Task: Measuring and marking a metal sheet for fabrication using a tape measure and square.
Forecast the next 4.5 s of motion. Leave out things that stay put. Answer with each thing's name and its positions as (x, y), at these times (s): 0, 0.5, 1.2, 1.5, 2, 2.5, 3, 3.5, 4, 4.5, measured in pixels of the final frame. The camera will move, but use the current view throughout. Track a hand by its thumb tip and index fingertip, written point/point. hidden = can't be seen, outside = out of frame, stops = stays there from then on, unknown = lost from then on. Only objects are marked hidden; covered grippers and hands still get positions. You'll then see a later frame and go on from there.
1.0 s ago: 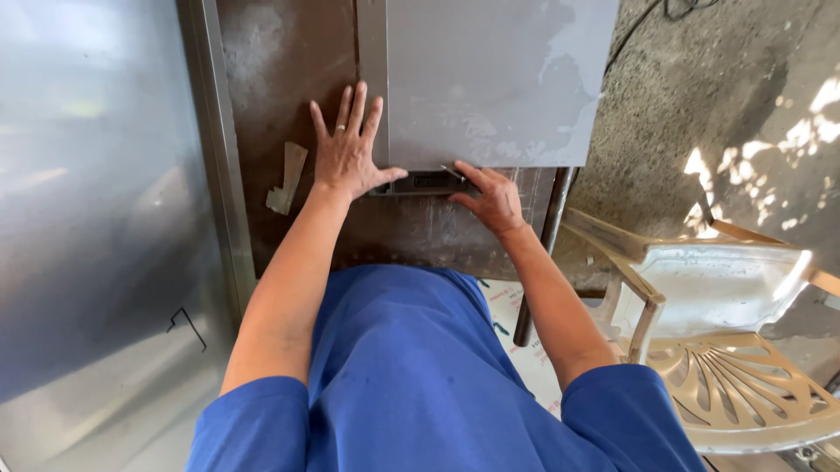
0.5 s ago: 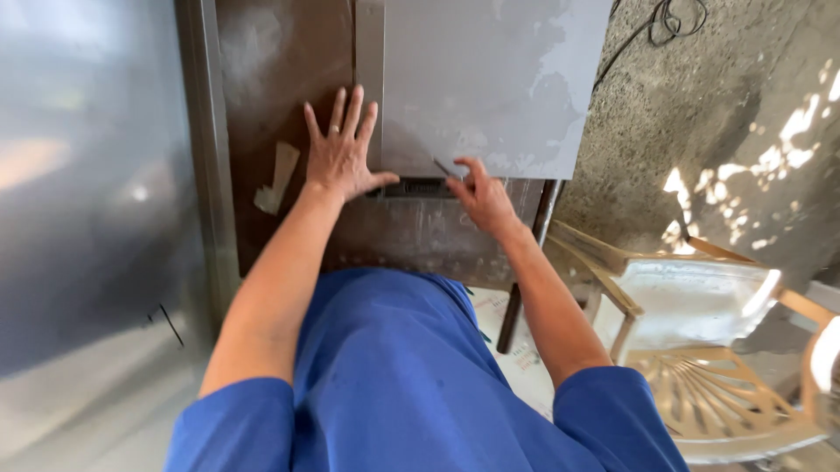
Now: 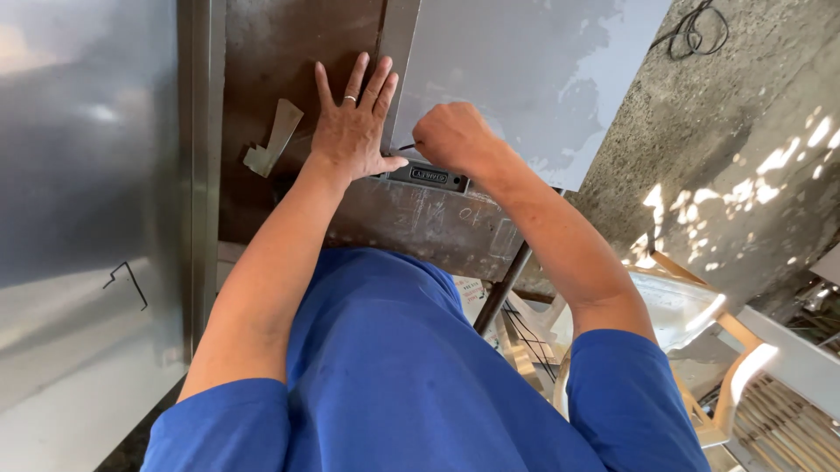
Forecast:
steel try square with black handle: (392, 59) (395, 41) (400, 66) (397, 65) (399, 69) (400, 80) (401, 91) (394, 74) (386, 72) (394, 68)
thin metal scriber: (409, 147) (391, 132) (422, 73) outside (434, 31) (411, 167) (537, 193) (492, 179) (488, 173) (498, 175)
left hand: (402, 168)/(391, 75) (406, 164)/(394, 72) (406, 176)/(396, 86) (404, 179)/(394, 86) (405, 180)/(396, 89) (408, 186)/(399, 93) (410, 193)/(394, 111) (368, 162)/(360, 160) (360, 150)/(355, 150) (368, 148)/(362, 149)
right hand: (424, 142)/(430, 147) (415, 123)/(414, 117) (431, 77)/(444, 72) outside (448, 66)/(446, 64) (429, 178)/(429, 174) (527, 201)/(533, 199) (472, 188)/(474, 186) (470, 179)/(471, 179) (476, 178)/(476, 179)

